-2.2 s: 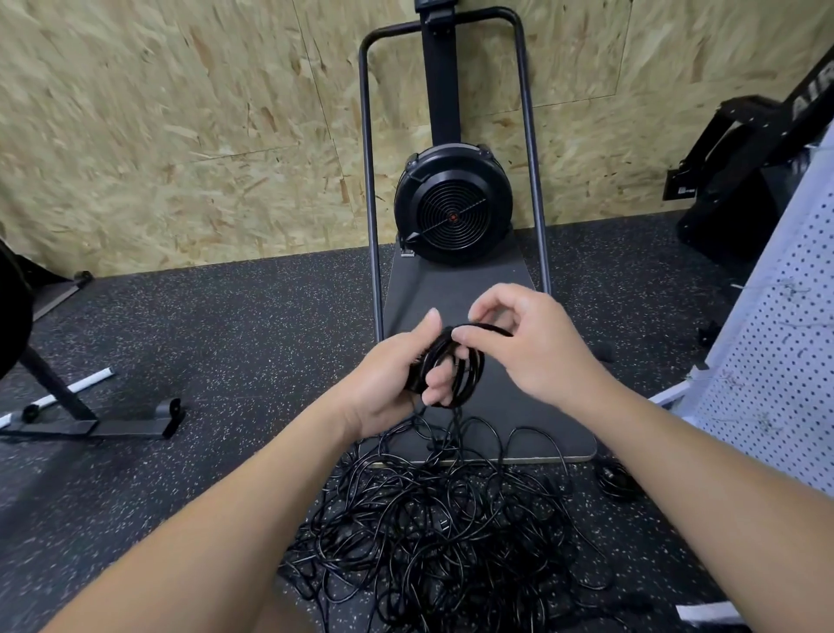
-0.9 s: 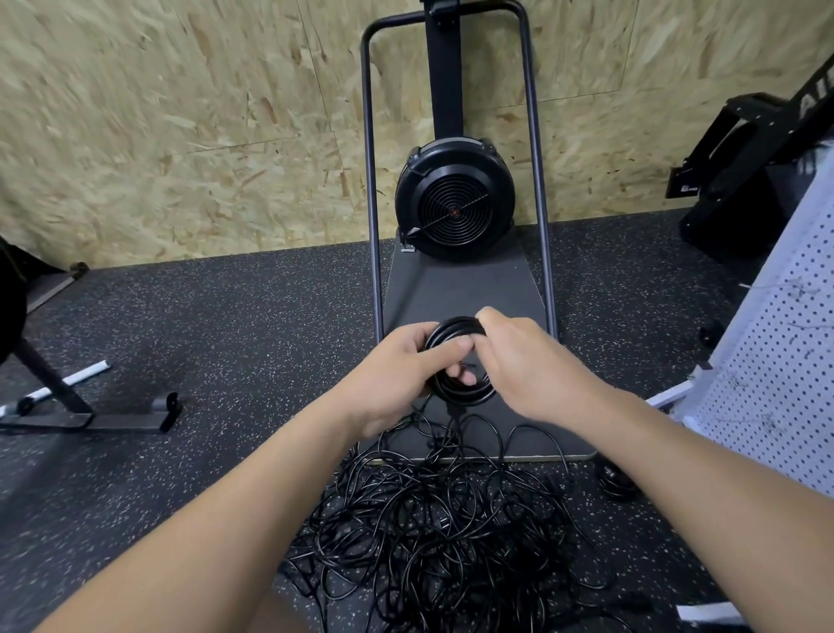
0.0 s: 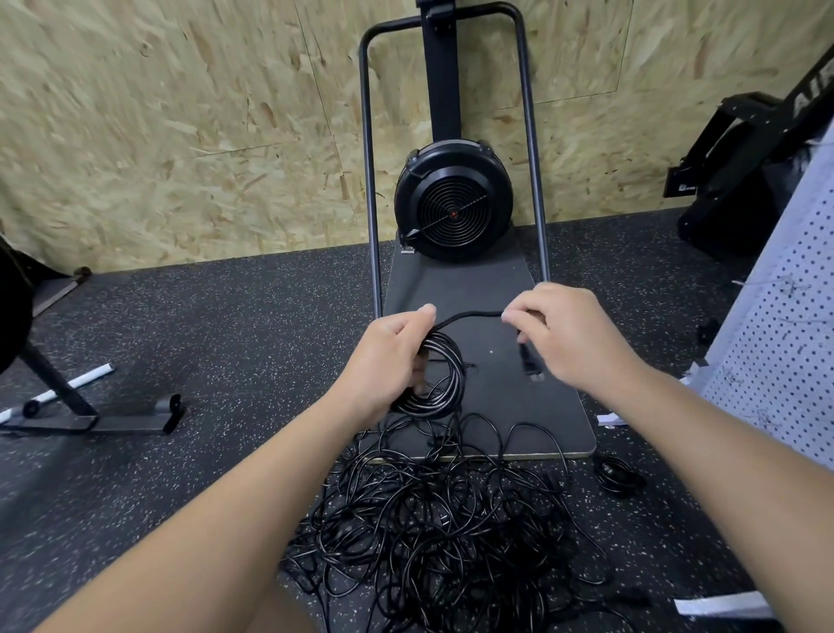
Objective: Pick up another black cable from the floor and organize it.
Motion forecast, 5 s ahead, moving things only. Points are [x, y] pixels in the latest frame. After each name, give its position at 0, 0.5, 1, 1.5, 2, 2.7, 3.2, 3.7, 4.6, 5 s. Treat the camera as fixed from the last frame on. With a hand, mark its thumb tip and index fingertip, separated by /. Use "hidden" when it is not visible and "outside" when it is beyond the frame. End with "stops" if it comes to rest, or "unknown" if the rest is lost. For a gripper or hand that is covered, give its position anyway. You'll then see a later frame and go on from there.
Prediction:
black power cable: [434, 371] [441, 381] [440, 361] [450, 367] [449, 348] [434, 352] [451, 382] [439, 363] [452, 349] [448, 353]
left hand: [430, 308]/[404, 343] [446, 310]/[418, 344] [432, 299]/[443, 307] [432, 310]/[456, 323] [424, 301]/[447, 313] [410, 290]/[423, 313] [455, 340]/[453, 325] [439, 323]/[441, 347] [450, 317]/[467, 316] [447, 326]/[458, 319]
right hand: [513, 314]/[510, 330] [491, 315]/[477, 331] [462, 316]/[451, 341] [432, 370]/[435, 349] [434, 396]/[453, 343] [455, 428]/[438, 400] [460, 384]/[483, 398] [474, 351]/[471, 369] [489, 326]/[472, 325] [480, 339]/[464, 341]

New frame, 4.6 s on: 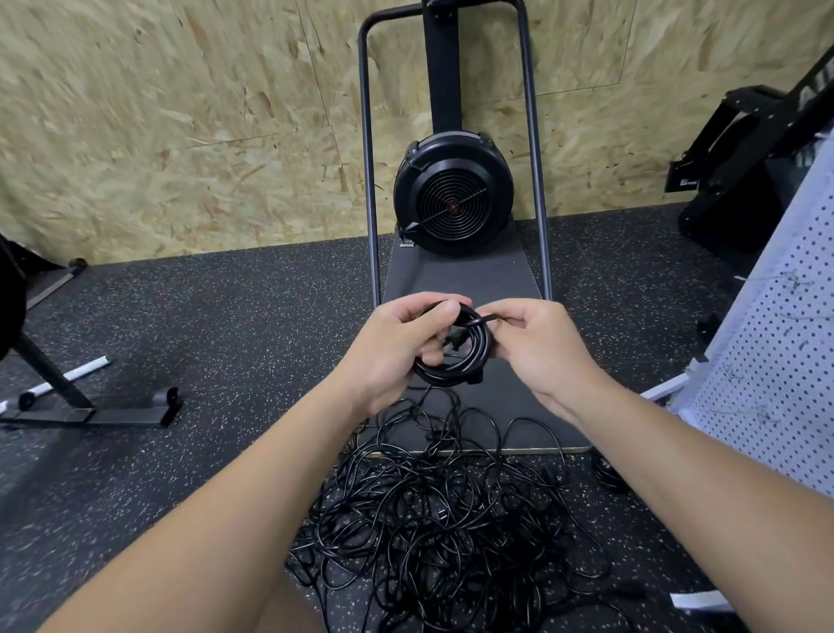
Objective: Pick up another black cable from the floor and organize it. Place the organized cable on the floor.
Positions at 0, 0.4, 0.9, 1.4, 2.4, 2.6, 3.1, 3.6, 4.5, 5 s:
black power cable: [452, 345] [448, 349] [459, 354] [465, 352] [566, 346] [604, 387] [636, 477] [627, 482] [626, 492] [625, 498]
black power cable: hidden hidden hidden hidden hidden hidden hidden hidden [511, 437] [476, 322]
left hand: [450, 311]/[467, 311] [447, 321]/[458, 314] [457, 321]/[461, 328] [464, 317]/[463, 319] [536, 349]/[525, 337] [570, 383]/[564, 383] [615, 488]/[606, 480] [554, 474]/[557, 470] [503, 439]/[501, 437] [443, 324]/[441, 340]
right hand: [490, 321]/[472, 320] [480, 334]/[464, 336] [477, 350]/[457, 345] [474, 306]/[444, 323] [580, 347]/[572, 340] [613, 394]/[607, 383] [649, 480]/[648, 469] [635, 479]/[626, 456] [526, 444]/[525, 447] [503, 356]/[504, 378]

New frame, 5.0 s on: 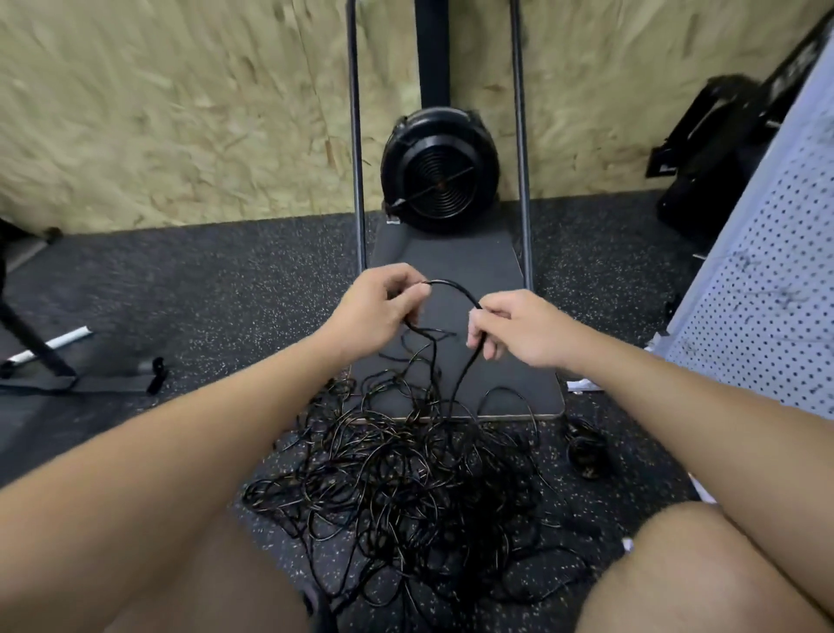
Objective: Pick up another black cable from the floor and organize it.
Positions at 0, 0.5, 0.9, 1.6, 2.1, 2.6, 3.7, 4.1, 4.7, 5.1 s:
black power cable: [453, 287] [451, 298] [485, 257] [438, 304] [426, 311] [478, 315] [418, 303] [415, 300] [465, 320] [457, 314]
left hand: [423, 288]/[421, 303] [434, 260]/[438, 264] [472, 362]/[461, 315] [440, 267]/[445, 288] [406, 247]/[413, 266] [460, 352]/[475, 337] [412, 270]/[415, 282] [404, 306]/[413, 312] [462, 347]/[464, 333] [462, 314]/[453, 341]
right hand: [478, 319]/[478, 339] [438, 335]/[436, 332] [467, 253]/[462, 263] [460, 349]/[472, 340] [449, 384]/[447, 397] [475, 244]/[458, 238] [416, 378]/[412, 380] [433, 296]/[417, 304] [466, 240]/[450, 248] [478, 266]/[462, 268]

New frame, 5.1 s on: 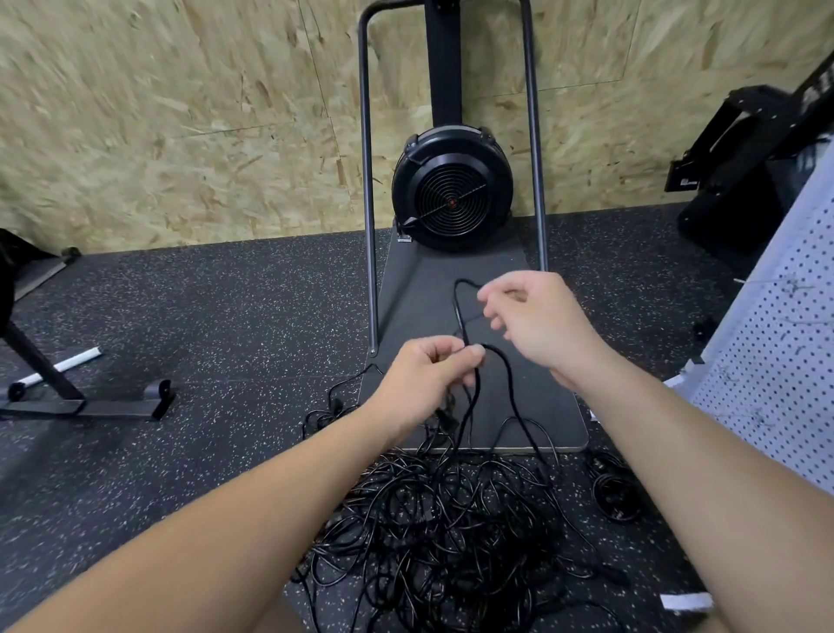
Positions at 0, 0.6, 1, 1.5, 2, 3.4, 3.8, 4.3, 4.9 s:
black power cable: [474, 350] [447, 317] [462, 332] [483, 341] [487, 353] [467, 277] [448, 272] [411, 342] [436, 341]
left hand: [481, 351]/[470, 381] [416, 277]/[431, 293] [423, 303]/[433, 300] [485, 375]/[473, 371] [474, 378]/[482, 379] [438, 319]/[435, 350] [412, 275]/[417, 285] [403, 278]/[433, 285] [451, 295]/[467, 351]
right hand: [497, 297]/[479, 300] [460, 380]/[463, 390] [483, 288]/[478, 305] [502, 263]/[494, 273] [520, 254]/[514, 259] [503, 279]/[496, 292] [488, 301]/[474, 315] [441, 403]/[427, 406] [453, 315]/[479, 314]

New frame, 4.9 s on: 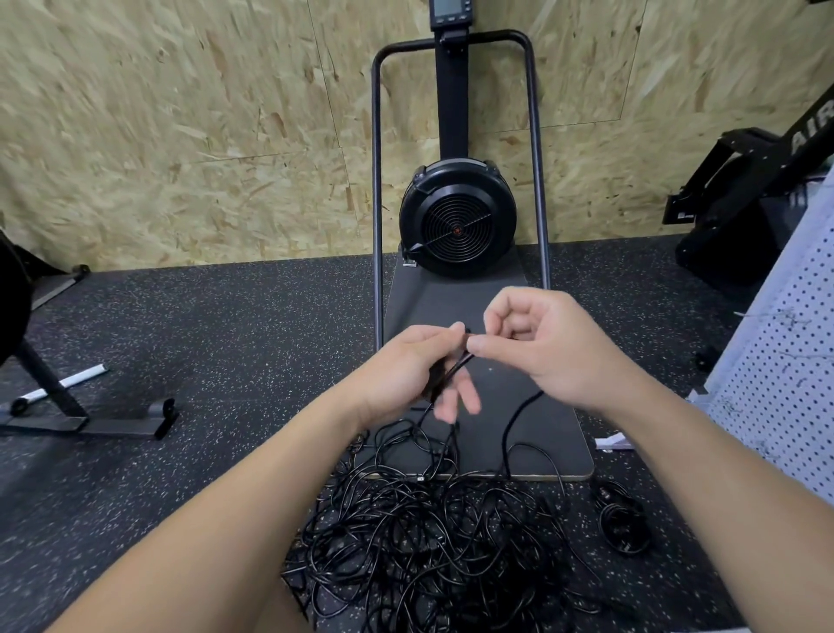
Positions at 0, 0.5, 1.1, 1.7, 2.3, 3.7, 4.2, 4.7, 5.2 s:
black power cable: [452, 368] [482, 348] [422, 312] [396, 346] [476, 364] [413, 349] [462, 355] [400, 324] [384, 336]
left hand: [466, 324]/[482, 378] [468, 326]/[500, 348] [390, 277]/[401, 291] [393, 287]/[426, 295] [481, 340]/[501, 365] [425, 304]/[438, 325] [461, 324]/[455, 355] [374, 282]/[388, 306] [366, 287]/[379, 309]
right hand: [470, 343]/[493, 343] [501, 307]/[477, 329] [472, 380]/[472, 382] [428, 368]/[438, 387] [496, 311]/[490, 313] [431, 360]/[430, 359] [491, 321]/[493, 312] [488, 391]/[489, 389] [443, 389]/[458, 413]

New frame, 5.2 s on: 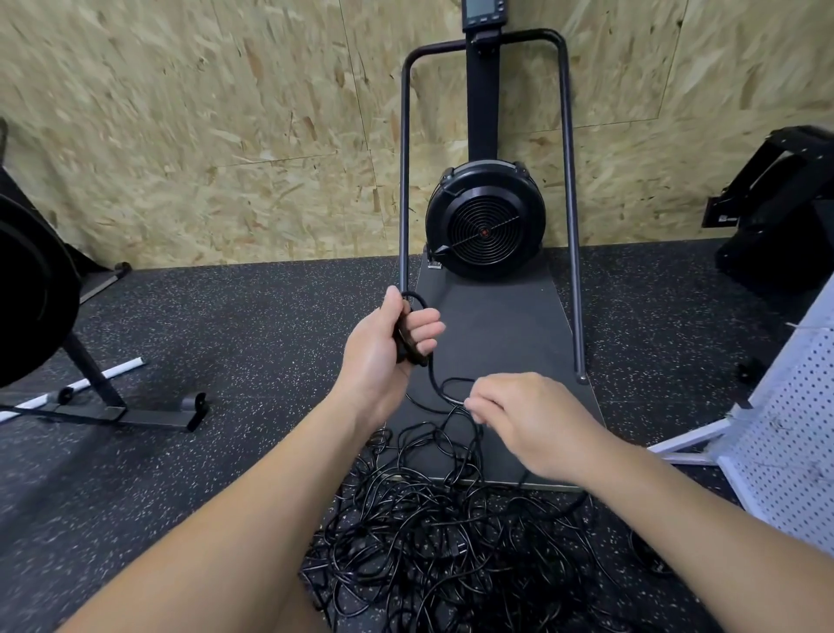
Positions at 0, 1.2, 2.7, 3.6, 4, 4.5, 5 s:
black power cable: [414, 339] [451, 332] [470, 383] [409, 343] [451, 364] [471, 360] [465, 345]
left hand: [397, 289]/[410, 312] [424, 291]/[434, 317] [488, 346]/[475, 372] [418, 303]/[415, 313] [477, 335]/[463, 375] [472, 324]/[465, 342] [449, 307]/[451, 329]
right hand: [473, 395]/[488, 420] [491, 393]/[495, 382] [490, 391]/[491, 353] [474, 376]/[487, 394] [478, 379]/[490, 377] [522, 354]/[521, 341] [495, 323]/[467, 339]

